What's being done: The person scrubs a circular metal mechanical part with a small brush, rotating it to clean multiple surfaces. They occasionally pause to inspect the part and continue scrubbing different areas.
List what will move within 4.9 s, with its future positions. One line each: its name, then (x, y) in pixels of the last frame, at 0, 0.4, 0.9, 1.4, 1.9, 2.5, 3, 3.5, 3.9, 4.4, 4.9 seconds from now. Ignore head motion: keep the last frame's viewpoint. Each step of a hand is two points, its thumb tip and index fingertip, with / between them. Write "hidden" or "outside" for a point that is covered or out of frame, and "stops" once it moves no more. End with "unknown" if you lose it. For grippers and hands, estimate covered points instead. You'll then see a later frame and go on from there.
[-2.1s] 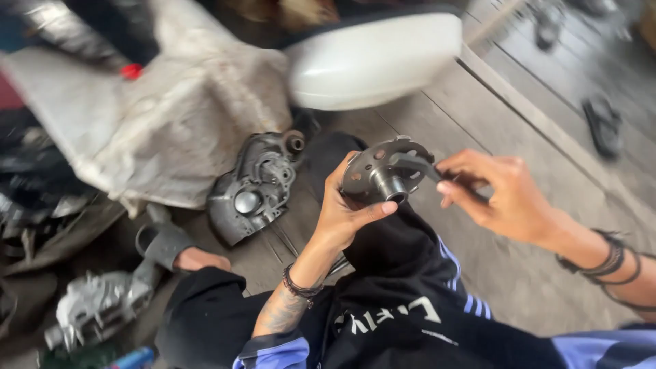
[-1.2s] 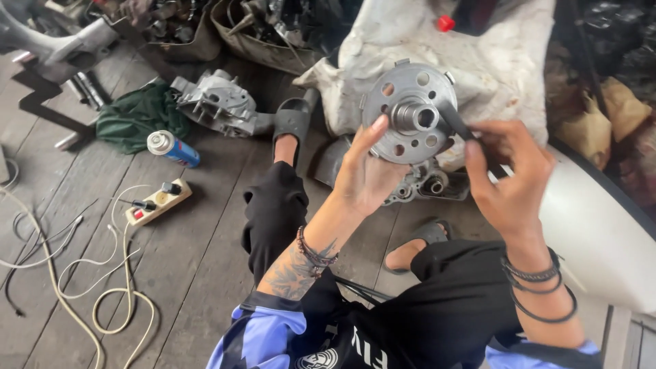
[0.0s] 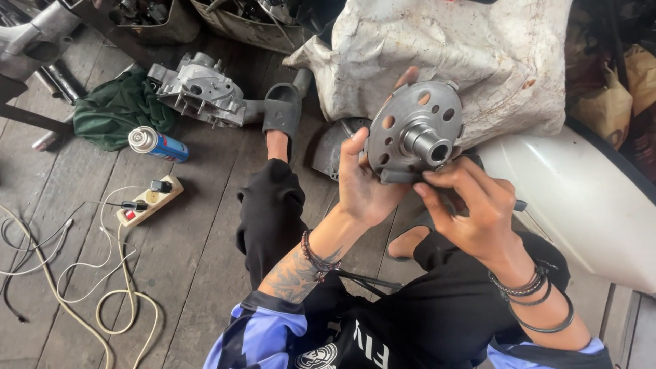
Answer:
round perforated metal plate with shaft: (415, 132) (411, 140) (428, 160) (437, 170) (424, 151) (433, 141) (447, 147) (434, 142) (444, 149) stops
small dark brush: (449, 188) (460, 186) (470, 208) (488, 212) (471, 184) (494, 161) (519, 161) (491, 175) (480, 184) (482, 178) (483, 170)
left hand: (356, 103)/(408, 92) (365, 125)/(420, 78) (386, 145)/(431, 103) (396, 152)/(435, 118) (388, 131)/(432, 108) (412, 130)/(432, 97) (421, 133)/(450, 99) (401, 126)/(440, 85) (417, 136)/(459, 98) (408, 134)/(455, 98) (409, 136)/(454, 103)
right hand: (423, 179)/(427, 179) (427, 178)/(439, 180) (429, 203)/(443, 201) (439, 205)/(455, 202) (434, 188)/(450, 184) (446, 178)/(461, 174) (466, 173)/(478, 171) (483, 167)/(494, 172) (461, 174)/(474, 154) (466, 163)/(477, 147) (472, 157)/(482, 144)

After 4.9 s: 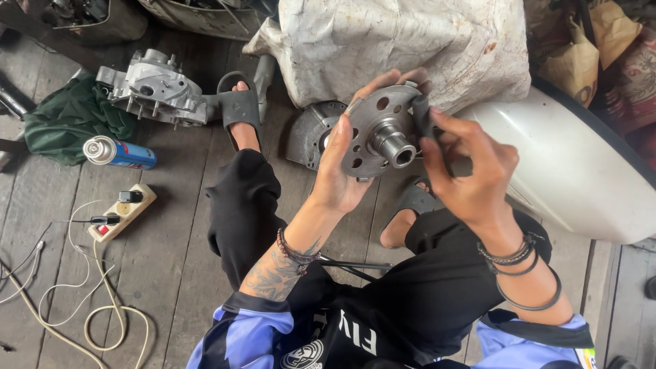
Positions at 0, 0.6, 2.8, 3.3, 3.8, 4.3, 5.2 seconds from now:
round perforated metal plate with shaft: (384, 131) (380, 132) (362, 122) (383, 132) (416, 153) (403, 162) (393, 152)
small dark brush: (441, 146) (424, 153) hidden (475, 154) (479, 139) (448, 144) (444, 126)
left hand: (346, 119)/(396, 77) (333, 117)/(391, 77) (333, 85)/(374, 76) (372, 105)/(400, 89) (417, 115)/(449, 123) (408, 127)/(426, 131) (391, 116)/(420, 112)
right hand: (429, 133)/(436, 118) (418, 144)/(423, 127) unknown

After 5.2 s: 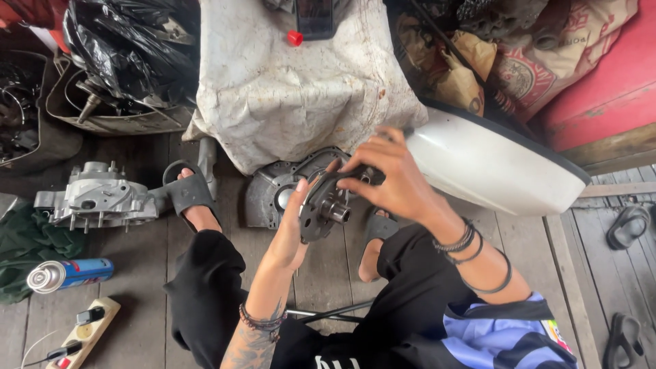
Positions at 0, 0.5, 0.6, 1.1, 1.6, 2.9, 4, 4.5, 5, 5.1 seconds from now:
small dark brush: (359, 171) (353, 175) (348, 178) (347, 178) (356, 170) (353, 181) (364, 170) (362, 173) (375, 162) (368, 172)
right hand: (339, 185)/(348, 173) (329, 199)/(339, 186) (330, 200)/(341, 186) (329, 197)/(339, 180) (333, 190)/(342, 177) (334, 199)/(344, 180) (332, 199)/(348, 181) (330, 201)/(350, 184) (339, 188)/(360, 175) (334, 194)/(355, 180)

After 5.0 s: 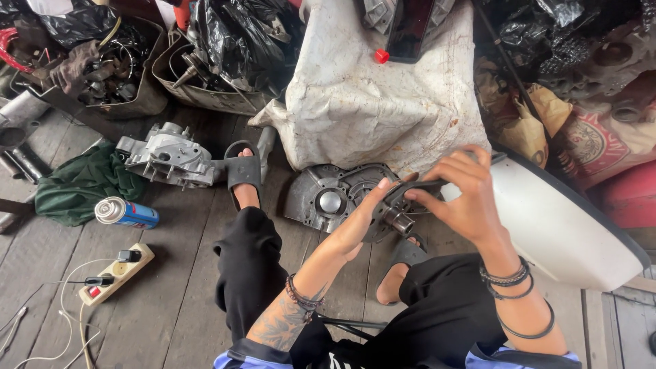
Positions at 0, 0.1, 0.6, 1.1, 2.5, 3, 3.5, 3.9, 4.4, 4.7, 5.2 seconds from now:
round perforated metal plate with shaft: (388, 209) (385, 210) (389, 211) (403, 209) (408, 205) (397, 209) (387, 197) (375, 216) (326, 188) (305, 177) (316, 192)
small dark brush: (443, 179) (434, 187) (442, 190) (439, 197) (440, 182) (436, 178) (416, 164) (405, 187) (343, 170) (313, 161) hidden
left hand: (394, 170)/(414, 171) (388, 173)/(410, 171) (397, 170)/(414, 173) (411, 192)/(415, 171) (407, 195)/(416, 174) (406, 191)/(415, 173) (388, 188)/(385, 166) (374, 209)/(362, 198) (327, 160)/(320, 167) (307, 157)/(299, 163) (332, 190)/(323, 187)
right hand: (402, 194)/(424, 188) (396, 199)/(418, 192) (397, 209)/(418, 197) (389, 220)/(414, 203) (392, 219)/(417, 204) (390, 212)/(415, 196) (381, 199)/(399, 177) (380, 207)/(379, 193) (342, 178)/(324, 160) (306, 173)/(305, 156) (326, 194)/(317, 180)

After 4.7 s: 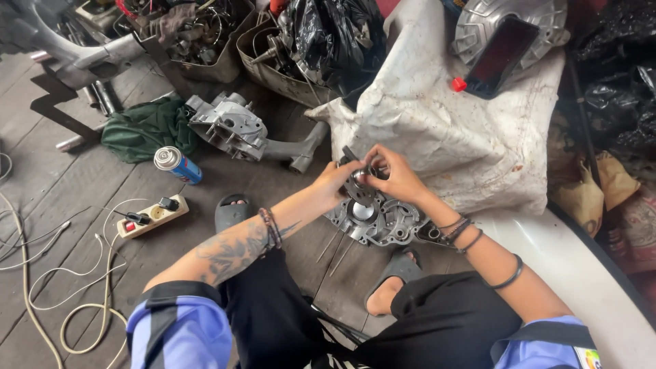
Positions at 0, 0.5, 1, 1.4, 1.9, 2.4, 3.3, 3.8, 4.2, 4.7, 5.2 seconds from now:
round perforated metal plate with shaft: (358, 179) (356, 196) (344, 202) (344, 203) (345, 207) (358, 171) (376, 166) (378, 183) (409, 187) (399, 191) (371, 183)
small dark brush: (371, 167) hidden hidden hidden hidden hidden (422, 198) (426, 194) (456, 218) (449, 203) (420, 200)
left hand: (366, 161)/(353, 165) (376, 199)/(366, 193) (386, 228)/(382, 226) (385, 228)/(382, 227) (384, 230)/(390, 231) (363, 174)/(367, 163) (354, 148)/(374, 135) (353, 174)/(373, 165) (390, 184)/(403, 180) (373, 182)/(395, 175) (350, 171)/(384, 149)
right hand: (361, 176)/(365, 161) (362, 201)/(357, 184) (344, 199)/(342, 188) (339, 201)/(340, 191) (338, 202)/(338, 184) (343, 186)/(348, 179) (424, 188)/(420, 179) (417, 190)/(417, 183) (444, 199)/(447, 193) (438, 198)/(440, 193) (410, 198)/(410, 193)

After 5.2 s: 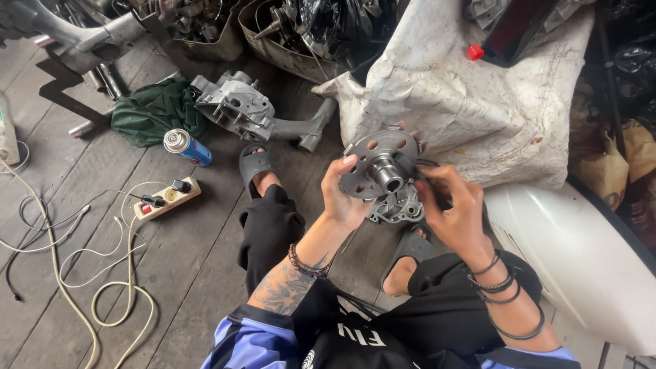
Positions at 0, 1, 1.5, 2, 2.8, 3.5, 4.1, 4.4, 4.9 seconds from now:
round perforated metal plate with shaft: (379, 164) (429, 174) (408, 176) (364, 183) (405, 184) (412, 189) (398, 192) (397, 191) (404, 191)
small dark brush: (430, 180) (474, 189) (463, 180) (414, 186) (452, 191) (463, 188) (449, 188) (445, 186) (458, 170)
left hand: (357, 152)/(393, 127) (412, 182)/(456, 143) (389, 184)/(430, 142) (352, 185)/(388, 154) (397, 182)/(433, 152) (406, 184)/(437, 161) (391, 184)/(424, 167) (387, 179)/(425, 163) (393, 166)/(428, 167)
right hand: (420, 179)/(420, 173) (459, 182)/(464, 185) (439, 175)/(449, 175) (402, 182)/(417, 187) (440, 180)/(451, 181) (440, 185)/(452, 186) (430, 186)/(442, 185) (429, 186)/(439, 182) (426, 182)/(439, 175)

